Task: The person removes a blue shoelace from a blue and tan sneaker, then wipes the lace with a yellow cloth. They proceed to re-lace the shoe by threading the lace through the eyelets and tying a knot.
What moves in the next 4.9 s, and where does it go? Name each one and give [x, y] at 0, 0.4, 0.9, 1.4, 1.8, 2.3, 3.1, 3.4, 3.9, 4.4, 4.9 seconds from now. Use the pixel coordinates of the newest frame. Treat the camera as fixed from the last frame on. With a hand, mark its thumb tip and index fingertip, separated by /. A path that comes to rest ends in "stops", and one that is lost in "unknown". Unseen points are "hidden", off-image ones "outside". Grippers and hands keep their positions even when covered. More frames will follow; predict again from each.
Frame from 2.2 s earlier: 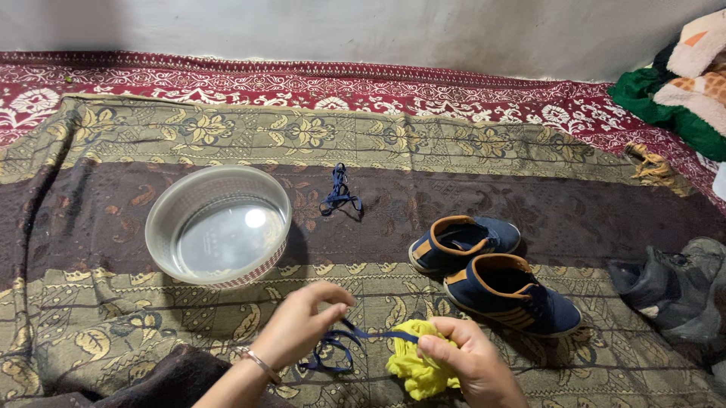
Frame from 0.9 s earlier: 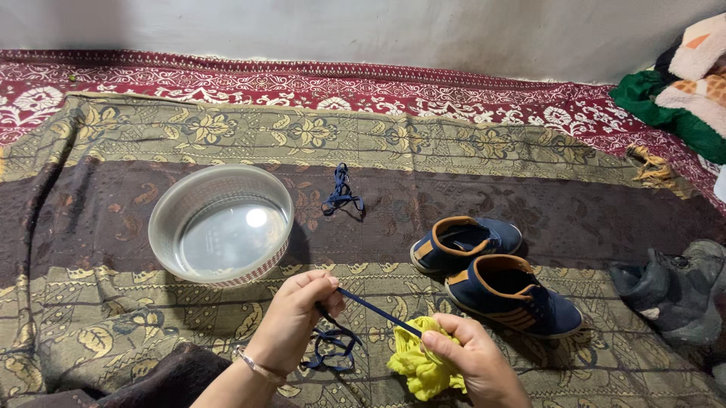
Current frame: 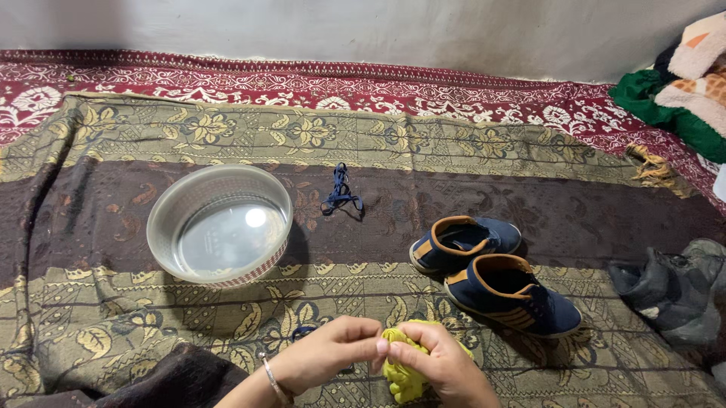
blue shoelace: [304, 332] [353, 353] [340, 335] [365, 350] [306, 334] [339, 329] [333, 318] [348, 365] [329, 340] [339, 347] [348, 363]
yellow cloth: [404, 369] [412, 363] [422, 363] [404, 369] [404, 370] [417, 364] [404, 369] [409, 368] [433, 358] [425, 346] [438, 347]
left hand: [384, 346]/[377, 365] [370, 318]/[361, 338] [332, 282]/[325, 299] [367, 332]/[381, 330] [382, 335]/[375, 353] [334, 282]/[324, 305] [382, 343]/[390, 354] [377, 328]/[369, 346] [322, 266]/[295, 292] [363, 305]/[370, 322] [372, 328]/[379, 337]
right hand: [390, 348]/[384, 362] [404, 337]/[399, 344] [426, 333]/[414, 340] [395, 341]/[385, 348] [394, 342]/[384, 345] [413, 336]/[406, 346] [397, 340]/[386, 341] [400, 345]/[393, 351] [451, 328]/[442, 334] [444, 307]/[426, 315] [378, 339]/[370, 304]

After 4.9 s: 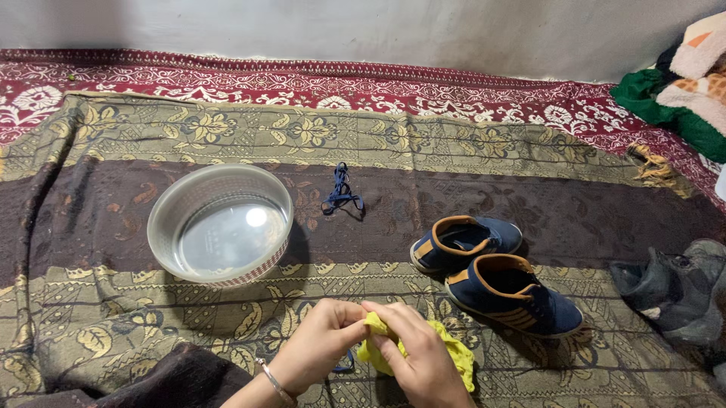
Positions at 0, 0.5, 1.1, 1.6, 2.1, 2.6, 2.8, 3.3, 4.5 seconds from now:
blue shoelace: [347, 363] [333, 340] [342, 356] [344, 364] [342, 363] [343, 359] [345, 364] [344, 330] [329, 335]
yellow cloth: [437, 346] [410, 349] [391, 345] [438, 345] [402, 344] [404, 344] [396, 356] [451, 344] [419, 360]
left hand: [372, 327]/[378, 336] [349, 293]/[352, 302] [362, 314]/[368, 316] [371, 319]/[375, 327] [371, 322]/[377, 328] [363, 307]/[375, 309] [373, 317]/[381, 322] [359, 303]/[360, 316] [372, 364]/[368, 325]
right hand: [377, 338]/[369, 304] [423, 317]/[422, 309] [407, 326]/[388, 301] [385, 326]/[370, 300] [429, 301]/[407, 305] [429, 302]/[405, 299] [390, 315]/[388, 313] [496, 297]/[499, 292] [427, 284]/[424, 283]

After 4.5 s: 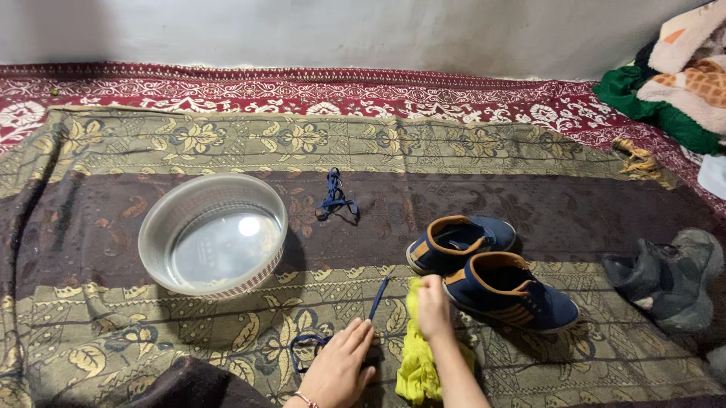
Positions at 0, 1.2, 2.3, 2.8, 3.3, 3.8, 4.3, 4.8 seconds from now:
blue shoelace: [329, 340] [337, 347] [338, 347] [354, 352] [364, 372] [366, 349] [366, 347] [367, 343]
yellow cloth: [420, 360] [419, 358] [432, 367] [426, 362] [426, 365] [437, 360] stops
left hand: [373, 367]/[368, 328] [375, 383]/[368, 340] [379, 384]/[372, 339] [334, 347]/[338, 340] [319, 374]/[312, 365] [357, 381]/[364, 366] [359, 377]/[363, 374] [359, 375]/[363, 369]
right hand: [424, 284]/[420, 284] [400, 277]/[405, 279] [393, 296]/[395, 294] [374, 330]/[366, 310] [397, 296]/[398, 292] [374, 329]/[378, 321] [382, 309]/[385, 308] [375, 302]/[380, 299]

